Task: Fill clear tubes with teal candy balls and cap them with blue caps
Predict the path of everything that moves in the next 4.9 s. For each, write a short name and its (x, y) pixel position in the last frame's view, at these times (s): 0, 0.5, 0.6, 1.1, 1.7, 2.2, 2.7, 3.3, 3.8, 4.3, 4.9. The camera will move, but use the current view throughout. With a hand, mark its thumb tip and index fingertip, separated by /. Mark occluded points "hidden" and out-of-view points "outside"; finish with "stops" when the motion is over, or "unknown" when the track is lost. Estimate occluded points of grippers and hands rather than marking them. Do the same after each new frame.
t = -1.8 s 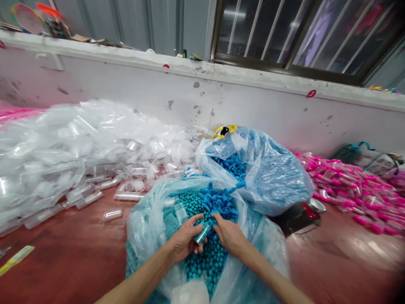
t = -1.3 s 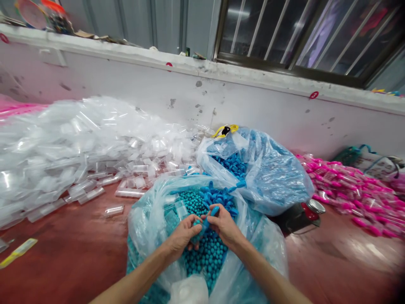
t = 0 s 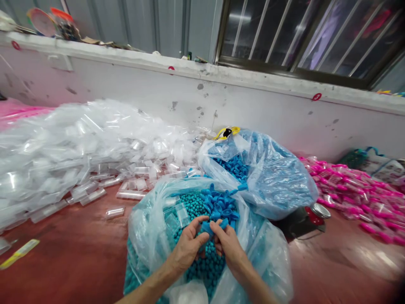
blue cap: (208, 227) (206, 229) (207, 228) (209, 229) (209, 230) (209, 237) (211, 234) (210, 237) (210, 234) (205, 235) (204, 230)
left hand: (211, 232)/(208, 220) (208, 231)/(206, 223) (208, 232)/(207, 222) (209, 235)/(210, 219) (212, 236)/(212, 224) (208, 248)/(212, 228) (209, 245)/(213, 224) (212, 246)/(212, 229) (216, 238)/(214, 232) (210, 240)/(208, 230) (213, 236)/(212, 225)
right hand: (209, 221)/(215, 234) (211, 230)/(216, 235) (214, 227)/(216, 234) (214, 235)/(209, 228) (216, 236)/(215, 248) (215, 241)/(218, 257) (215, 238)/(215, 252) (216, 245)/(206, 231) (216, 242)/(205, 233) (215, 236)/(213, 230) (198, 263)/(203, 223)

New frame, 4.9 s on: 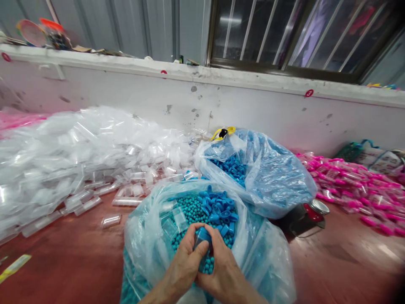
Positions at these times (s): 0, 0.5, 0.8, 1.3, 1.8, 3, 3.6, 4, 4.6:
clear plastic tube: (201, 244) (197, 243) (132, 226) (110, 217) stops
blue cap: (202, 234) (199, 234) (141, 221) (119, 210) stops
clear plastic tube: (180, 219) (180, 219) (180, 219) (180, 219) (193, 229) (199, 232) (196, 232) (207, 235) (203, 231)
left hand: (210, 240)/(209, 229) (207, 237)/(207, 233) (143, 224)/(144, 216) (158, 232)/(167, 221) (193, 225)/(194, 222) (206, 211)/(202, 202) (201, 234)/(202, 227) (217, 237)/(213, 229) (209, 230)/(207, 224)
right hand: (197, 269)/(200, 227) (190, 269)/(200, 226) (201, 251)/(195, 231) (169, 238)/(164, 226) (193, 237)/(198, 227) (212, 243)/(208, 225) (215, 218)/(215, 212) (226, 223)/(223, 219) (210, 233)/(207, 225)

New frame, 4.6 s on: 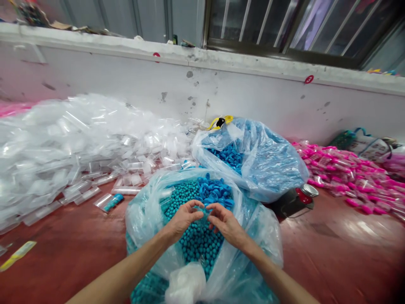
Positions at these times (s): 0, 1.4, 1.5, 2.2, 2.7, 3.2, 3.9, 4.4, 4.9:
clear plastic tube: (201, 214) (191, 222) (193, 221) (194, 222) (195, 221) (194, 223) (195, 220) (199, 225) (154, 224)
blue cap: hidden hidden hidden (211, 203) (200, 214) (198, 215) (196, 212) (201, 216) (124, 219)
left hand: (206, 214)/(204, 209) (197, 218)/(196, 216) (198, 218)/(196, 217) (199, 218)/(198, 214) (202, 218)/(200, 208) (200, 214)/(198, 209) (203, 219)/(201, 204) (205, 217)/(206, 212) (128, 215)/(129, 201)
right hand: (208, 216)/(205, 210) (212, 213)/(210, 207) (213, 212)/(209, 206) (213, 209)/(209, 205) (207, 215)/(202, 223) (206, 222)/(201, 222) (190, 251)/(197, 202) (188, 240)/(202, 205) (201, 217)/(197, 207)

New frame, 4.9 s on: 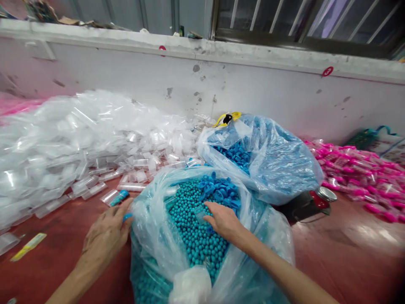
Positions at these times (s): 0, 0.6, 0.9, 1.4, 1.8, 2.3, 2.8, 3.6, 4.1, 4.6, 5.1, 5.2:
clear plastic tube: (160, 225) (114, 221) stops
blue cap: (128, 217) (110, 217) stops
clear plastic tube: (201, 214) (200, 207) (200, 206) (199, 214) (201, 212) (184, 193) (187, 203) (192, 220) (186, 216) (192, 227) (195, 224) (198, 227)
left hand: (132, 213)/(134, 198) (201, 216)/(201, 207) (200, 216)/(199, 214) (199, 204)/(197, 206) (201, 213)/(201, 204) (189, 196)/(189, 186) (174, 191)/(178, 187) (199, 210)/(196, 216) (192, 209)/(191, 212) (199, 221)/(197, 219) (201, 222)/(201, 213) (206, 224)/(206, 216)
right hand: (206, 218)/(203, 207) (205, 200)/(205, 201) (206, 205)/(204, 196) (201, 219)/(200, 216) (203, 225)/(202, 223) (212, 236)/(208, 228) (179, 221)/(184, 214) (199, 218)/(196, 212) (221, 222)/(217, 216) (213, 218)/(209, 219) (217, 226)/(210, 223) (211, 226)/(203, 211)

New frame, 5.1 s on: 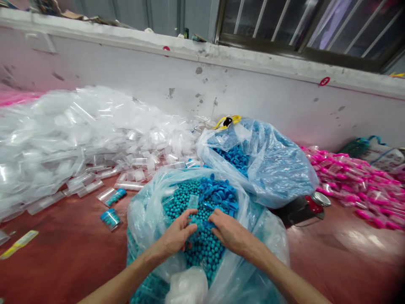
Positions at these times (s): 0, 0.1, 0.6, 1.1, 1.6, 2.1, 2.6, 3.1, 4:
clear plastic tube: (193, 225) (196, 229) (197, 228) (197, 228) (199, 230) (196, 234) (193, 235) (195, 227) hidden
blue cap: hidden hidden (207, 215) (206, 220) (205, 225) (202, 228) (199, 230) (198, 218) hidden
left hand: (200, 223)/(199, 214) (204, 226)/(204, 218) (204, 225)/(203, 221) (205, 227)/(205, 215) (206, 229)/(205, 215) (206, 230)/(204, 221) (201, 230)/(201, 224) (202, 227)/(202, 213) (126, 212)/(128, 199)
right hand: (215, 228)/(208, 225) (209, 227)/(202, 213) (206, 224)/(200, 211) (210, 215)/(205, 212) (209, 218)/(209, 221) (207, 224)/(209, 235) (208, 228)/(207, 211) (189, 255)/(196, 210) (217, 213)/(216, 212)

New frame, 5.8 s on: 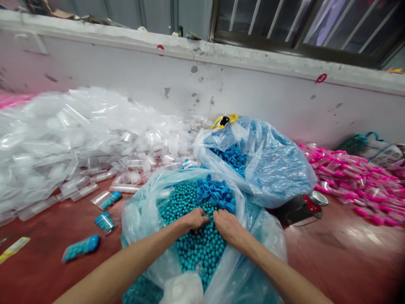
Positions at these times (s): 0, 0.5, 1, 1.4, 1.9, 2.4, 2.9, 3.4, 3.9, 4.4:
clear plastic tube: hidden hidden (202, 223) (202, 231) (198, 229) (197, 229) (197, 233) (191, 232) (195, 235) (196, 236)
blue cap: hidden hidden (208, 216) (206, 219) (203, 220) (203, 223) (203, 226) (195, 225) (200, 227) (233, 216)
left hand: (210, 220)/(208, 222) (214, 213)/(210, 215) (210, 221)/(205, 222) (209, 227)/(209, 217) (205, 225)/(205, 213) (204, 227)/(204, 215) (203, 232)/(206, 221) (197, 230)/(197, 218) (201, 237)/(202, 215) (200, 229)/(201, 222)
right hand: (218, 221)/(215, 221) (219, 214)/(218, 213) (213, 219)/(203, 213) (211, 219)/(202, 218) (209, 228)/(201, 224) (208, 226)/(205, 239) (208, 232)/(208, 248) (209, 227)/(203, 209) (204, 236)/(198, 216) (236, 216)/(229, 212)

